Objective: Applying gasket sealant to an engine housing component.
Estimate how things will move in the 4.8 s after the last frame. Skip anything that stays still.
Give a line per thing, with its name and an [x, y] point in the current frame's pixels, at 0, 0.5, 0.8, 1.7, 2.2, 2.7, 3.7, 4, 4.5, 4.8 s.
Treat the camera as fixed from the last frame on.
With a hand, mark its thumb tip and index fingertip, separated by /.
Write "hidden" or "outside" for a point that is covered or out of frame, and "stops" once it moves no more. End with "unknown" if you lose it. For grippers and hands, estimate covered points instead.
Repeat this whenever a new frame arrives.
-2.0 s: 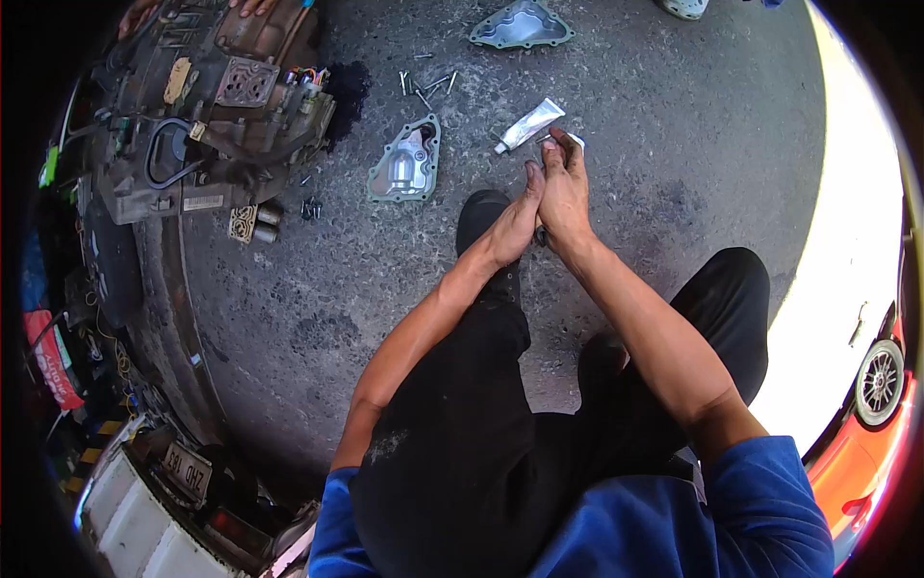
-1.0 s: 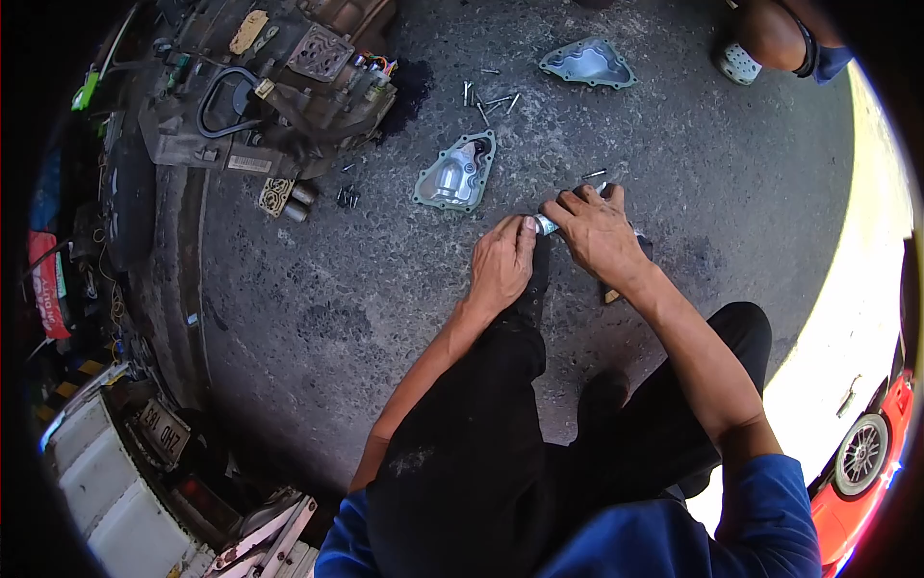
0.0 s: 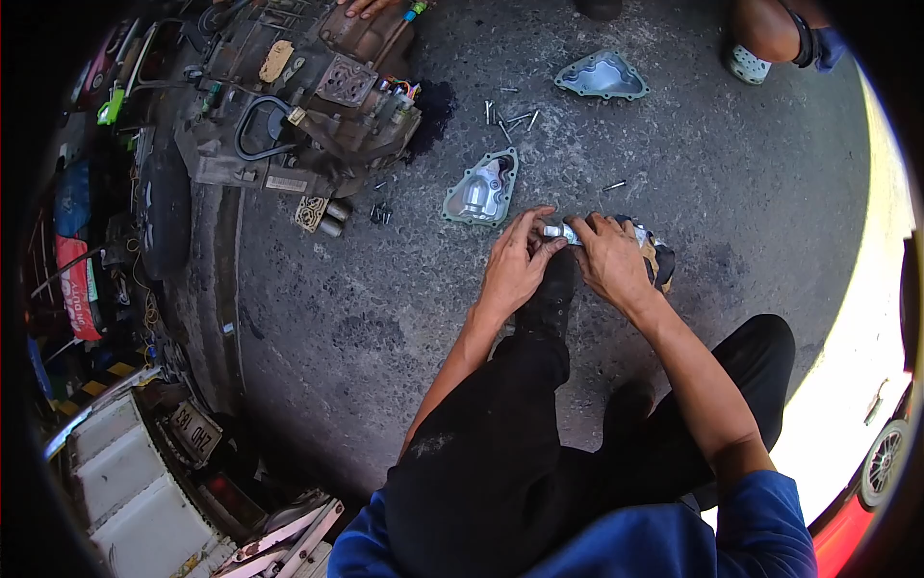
silver sealant tube: [576, 234] [541, 229] [520, 247] [531, 240] [532, 241] [529, 242] [441, 265] stops
small white tube cap: [547, 231] [523, 223] [510, 219] hidden hidden hidden [425, 237] stops
left hand: [556, 231]/[549, 225] [519, 205]/[531, 216] [496, 213]/[519, 223] [511, 214]/[513, 218] [516, 214]/[512, 217] [513, 217]/[506, 219] [413, 236]/[429, 234] stops
right hand: [577, 248]/[574, 222] [536, 231]/[548, 204] [549, 257]/[554, 225] [574, 232]/[562, 213] [562, 256]/[554, 226] [553, 258]/[547, 228] [505, 181]/[511, 148] [505, 179]/[518, 153] stops

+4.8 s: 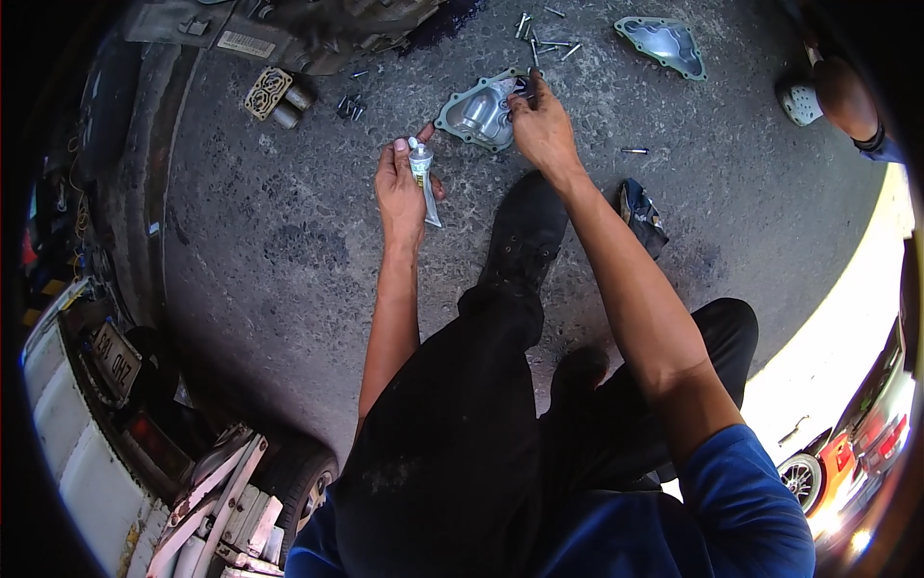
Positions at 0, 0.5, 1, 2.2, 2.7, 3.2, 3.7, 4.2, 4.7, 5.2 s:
silver sealant tube: [423, 181] [416, 173] [441, 162] [449, 175] [453, 178] [456, 184] [457, 184] [465, 180] [460, 180] [445, 182]
small white tube cap: [413, 143] [408, 135] [431, 136] hidden hidden hidden hidden hidden hidden [435, 153]
dark blue rag: [642, 218] [626, 229] [561, 141] [551, 132] [556, 131] [563, 136] [560, 133] [565, 141] [602, 156] [581, 122]
left hand: [396, 139]/[416, 140] [389, 131]/[411, 136] [416, 131]/[432, 140] [434, 140]/[434, 147] [437, 145]/[436, 149] [444, 152]/[442, 153] [443, 151]/[443, 155] [444, 150]/[444, 153] [443, 149]/[444, 152] [420, 147]/[437, 154]
right hand: [513, 98]/[535, 73] [628, 208]/[659, 173] [543, 93]/[534, 39] [525, 98]/[482, 72] [527, 91]/[489, 53] [556, 80]/[549, 31] [559, 81]/[551, 33] [558, 93]/[544, 48] [543, 144]/[523, 98] [514, 90]/[502, 44]

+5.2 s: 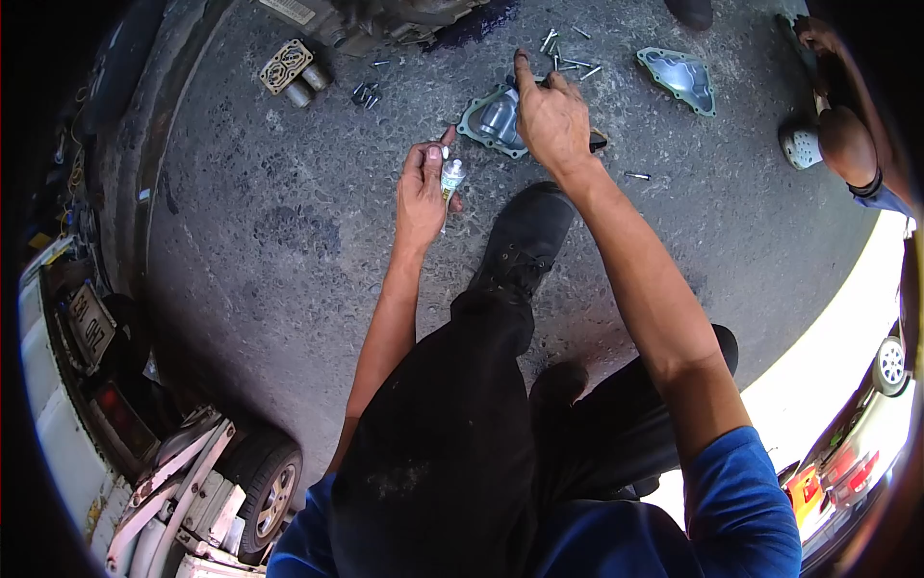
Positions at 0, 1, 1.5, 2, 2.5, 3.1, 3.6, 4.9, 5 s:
silver sealant tube: [450, 182] [449, 182] [466, 184] [460, 185] [461, 184] [461, 179] [462, 178] [485, 189] [469, 183]
dark blue rag: [593, 142] [572, 153] [570, 163] [551, 159] [583, 180] [570, 162] [578, 171] [614, 286] [614, 286]
left hand: [432, 144]/[446, 154] [430, 144]/[447, 153] [448, 150]/[453, 157] [449, 151]/[449, 156] [451, 149]/[452, 153] [452, 146]/[450, 150] [452, 144]/[451, 149] [474, 154]/[467, 156] [452, 149]/[448, 154]
right hand: [531, 102]/[527, 56] [513, 151]/[485, 109] [518, 176]/[494, 136] [551, 167]/[538, 126] [526, 178]/[519, 138] [557, 171]/[553, 125] [549, 179]/[542, 137] [566, 192]/[559, 158] [566, 165]/[566, 130]

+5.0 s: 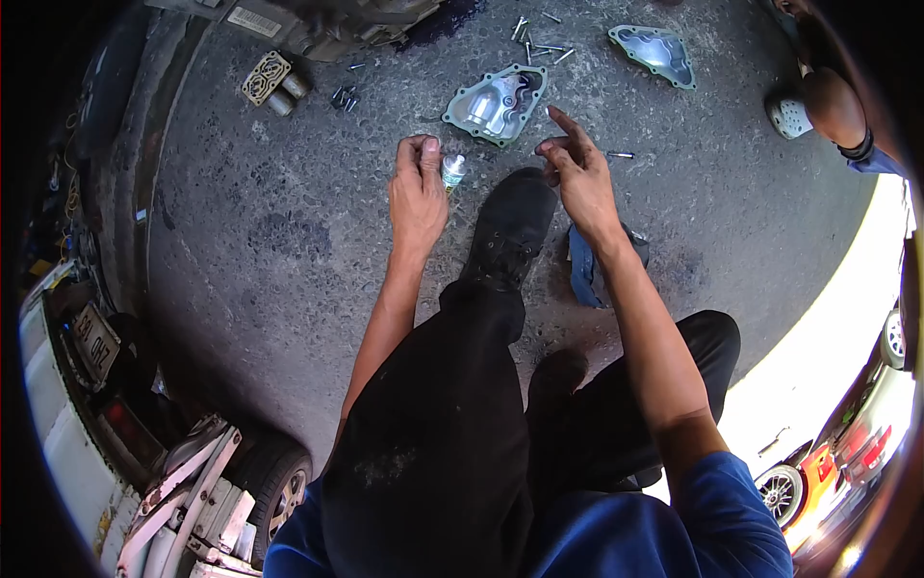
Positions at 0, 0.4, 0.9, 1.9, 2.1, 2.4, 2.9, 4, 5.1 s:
silver sealant tube: [452, 173] [436, 172] [444, 169] [440, 171] [444, 169] [443, 170] [446, 168] [443, 170] [432, 175]
left hand: [432, 141]/[430, 146] [414, 133]/[426, 143] [424, 129]/[436, 145] [424, 131]/[436, 150] [425, 130]/[438, 147] [425, 130]/[439, 142] [426, 129]/[439, 140] [423, 131]/[441, 139] [413, 131]/[436, 141]
right hand: [548, 148]/[546, 114] [532, 94]/[544, 71] [528, 92]/[545, 71] [507, 94]/[527, 72] [510, 90]/[530, 70] [504, 92]/[522, 71] [499, 100]/[511, 76] [477, 114]/[485, 86] [468, 123]/[479, 92]

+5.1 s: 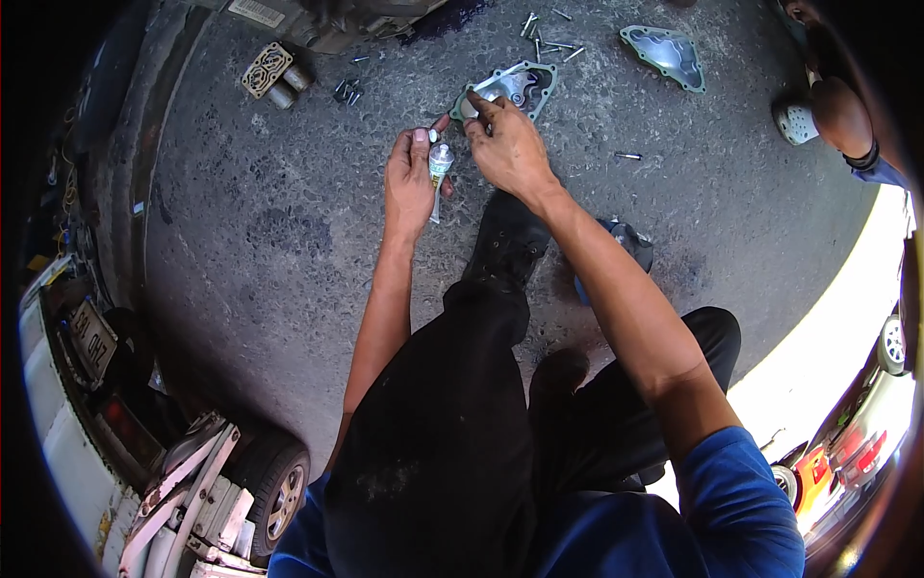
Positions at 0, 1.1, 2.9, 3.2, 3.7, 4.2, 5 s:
right hand: [476, 119]/[488, 87] [467, 130]/[472, 94] [480, 168]/[459, 146] [483, 171]/[465, 154] [555, 84]/[552, 65] [551, 81]/[558, 65] [531, 79]/[533, 63]

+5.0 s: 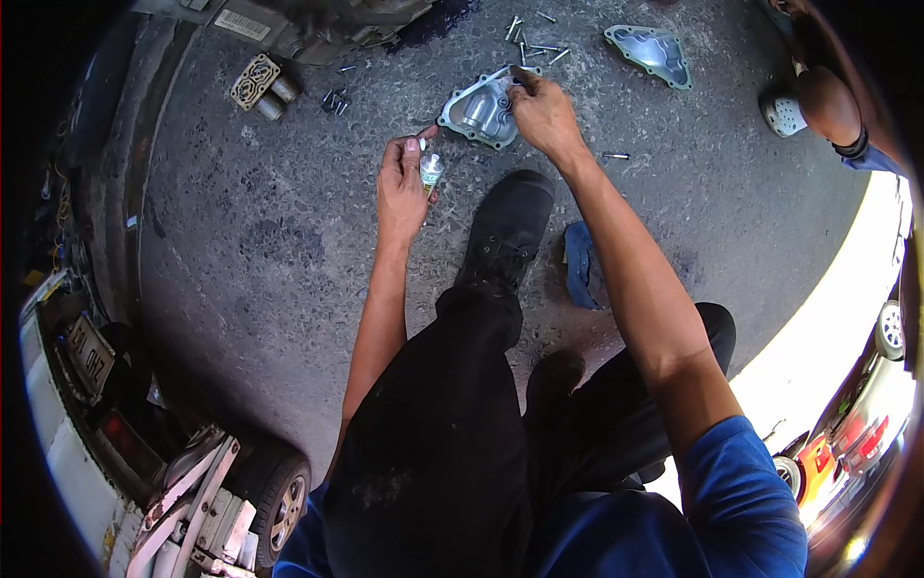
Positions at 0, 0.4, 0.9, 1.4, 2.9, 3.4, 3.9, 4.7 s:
right hand: [512, 85]/[514, 69] [500, 93]/[502, 77] [515, 82]/[518, 67] [499, 104]/[492, 82] [555, 101]/[542, 77] [557, 108]/[545, 80] [551, 112]/[543, 86] [555, 114]/[536, 97]

